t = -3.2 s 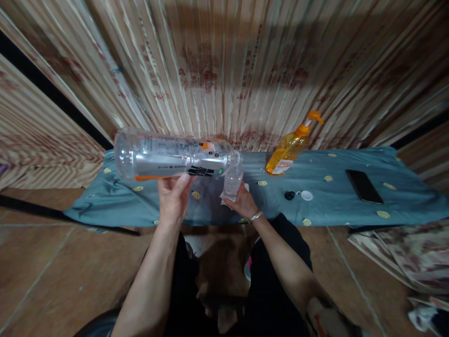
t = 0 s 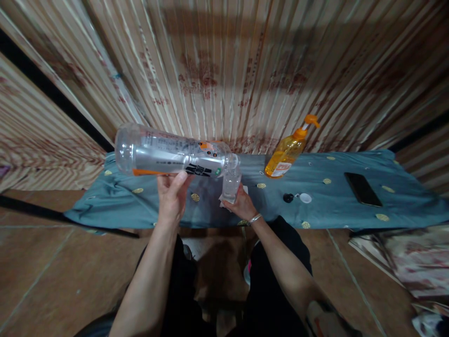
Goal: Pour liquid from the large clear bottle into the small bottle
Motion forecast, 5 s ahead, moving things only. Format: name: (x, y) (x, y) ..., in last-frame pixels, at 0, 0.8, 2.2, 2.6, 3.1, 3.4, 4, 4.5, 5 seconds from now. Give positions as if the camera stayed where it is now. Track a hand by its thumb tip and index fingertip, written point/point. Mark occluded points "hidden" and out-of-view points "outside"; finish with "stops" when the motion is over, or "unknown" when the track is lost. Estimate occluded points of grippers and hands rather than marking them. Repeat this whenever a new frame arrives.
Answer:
left hand: (187, 174)/(175, 168) (187, 173)/(176, 166) (188, 170)/(178, 165) (186, 169)/(180, 166) (188, 169)/(179, 164) (188, 168)/(178, 163) (188, 168)/(177, 162) (189, 167)/(180, 159) (189, 166)/(180, 157)

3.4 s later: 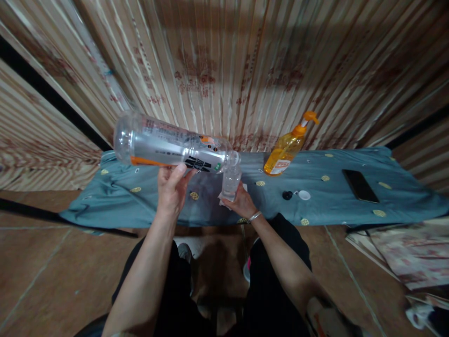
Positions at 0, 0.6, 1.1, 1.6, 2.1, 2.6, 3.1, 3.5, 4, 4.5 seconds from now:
large clear bottle with silver label: (172, 147) (171, 145) (171, 144) (171, 144) (171, 145) (171, 144) (173, 153) (169, 156) (168, 155) (168, 149)
left hand: (186, 166)/(177, 160) (187, 165)/(176, 159) (188, 164)/(179, 156) (188, 164)/(179, 155) (187, 165)/(178, 159) (187, 164)/(176, 160) (185, 167)/(180, 169) (176, 170)/(174, 172) (175, 170)/(172, 175) (177, 164)/(172, 167)

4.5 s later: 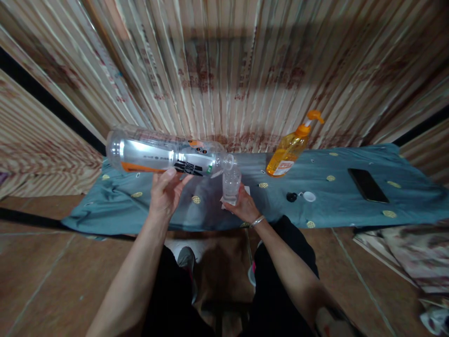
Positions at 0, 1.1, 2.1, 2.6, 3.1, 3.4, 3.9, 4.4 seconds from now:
large clear bottle with silver label: (167, 154) (167, 158) (164, 156) (163, 150) (163, 148) stops
left hand: (177, 169)/(172, 172) (192, 176)/(182, 169) (194, 173)/(184, 170) (196, 170)/(181, 162) (198, 169)/(180, 151) (199, 168)/(181, 153) stops

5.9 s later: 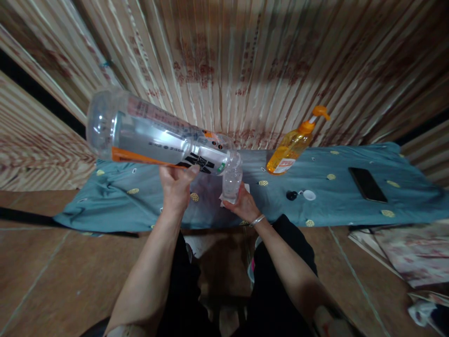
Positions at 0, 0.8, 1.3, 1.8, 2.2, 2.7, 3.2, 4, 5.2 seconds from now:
large clear bottle with silver label: (161, 138) (160, 136) (161, 136) (161, 135) (162, 134) (161, 132) (160, 129) (161, 128) (163, 125)
left hand: (201, 166)/(182, 150) (200, 166)/(180, 149) (200, 166)/(180, 148) (201, 166)/(181, 150) (202, 164)/(181, 146) (201, 163)/(178, 138) stops

